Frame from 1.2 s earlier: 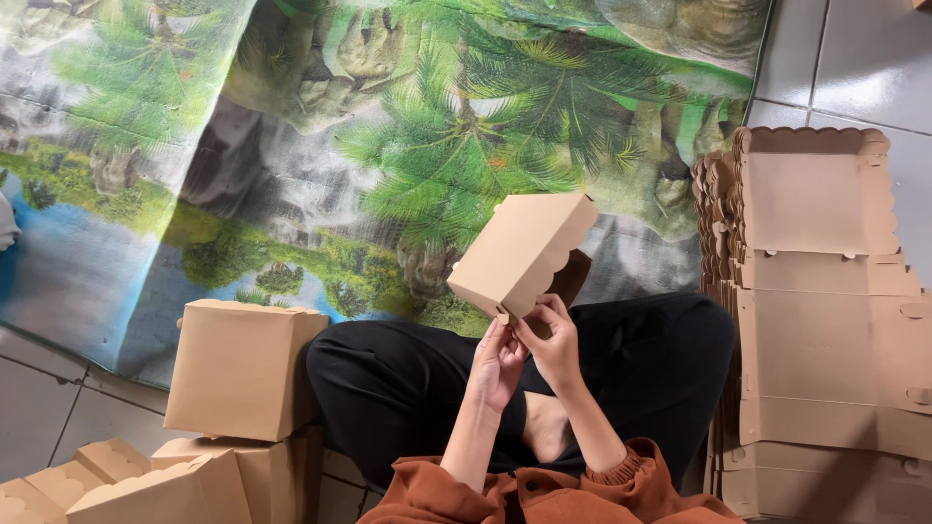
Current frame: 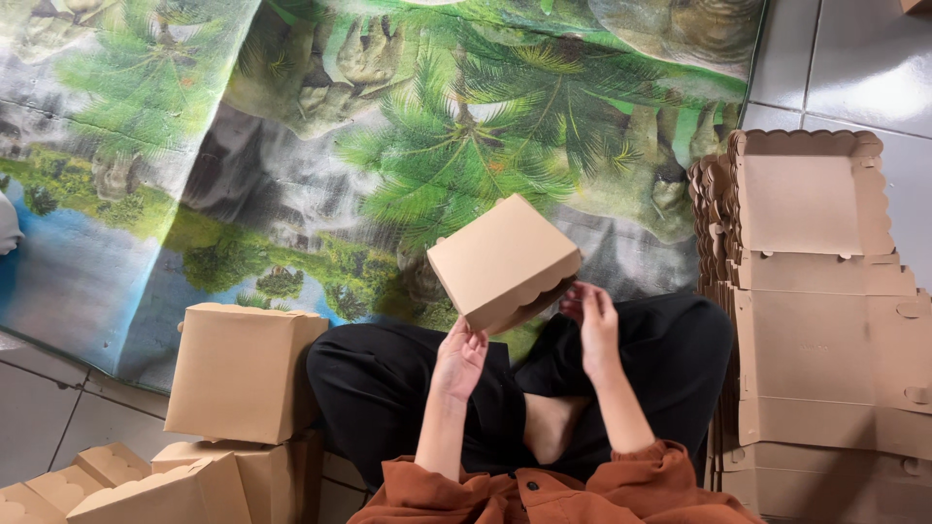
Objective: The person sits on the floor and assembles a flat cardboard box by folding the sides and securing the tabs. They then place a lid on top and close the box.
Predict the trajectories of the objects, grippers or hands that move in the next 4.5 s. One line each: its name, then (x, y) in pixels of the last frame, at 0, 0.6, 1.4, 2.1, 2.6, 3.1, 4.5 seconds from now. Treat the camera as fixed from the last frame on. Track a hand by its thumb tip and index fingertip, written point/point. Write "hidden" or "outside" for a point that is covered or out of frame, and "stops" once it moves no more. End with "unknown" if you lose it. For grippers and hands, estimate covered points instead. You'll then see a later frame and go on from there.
left hand: (467, 315)/(471, 311) (425, 299)/(428, 297) (427, 300)/(429, 297) (428, 286)/(440, 293) (473, 304)/(450, 298) (474, 306)/(448, 299) (463, 297)/(454, 294)
right hand: (587, 288)/(577, 284) (559, 281)/(553, 270) (545, 286)/(553, 270) (565, 294)/(568, 295) (550, 305)/(557, 266) (540, 315)/(553, 277) (543, 300)/(562, 271)

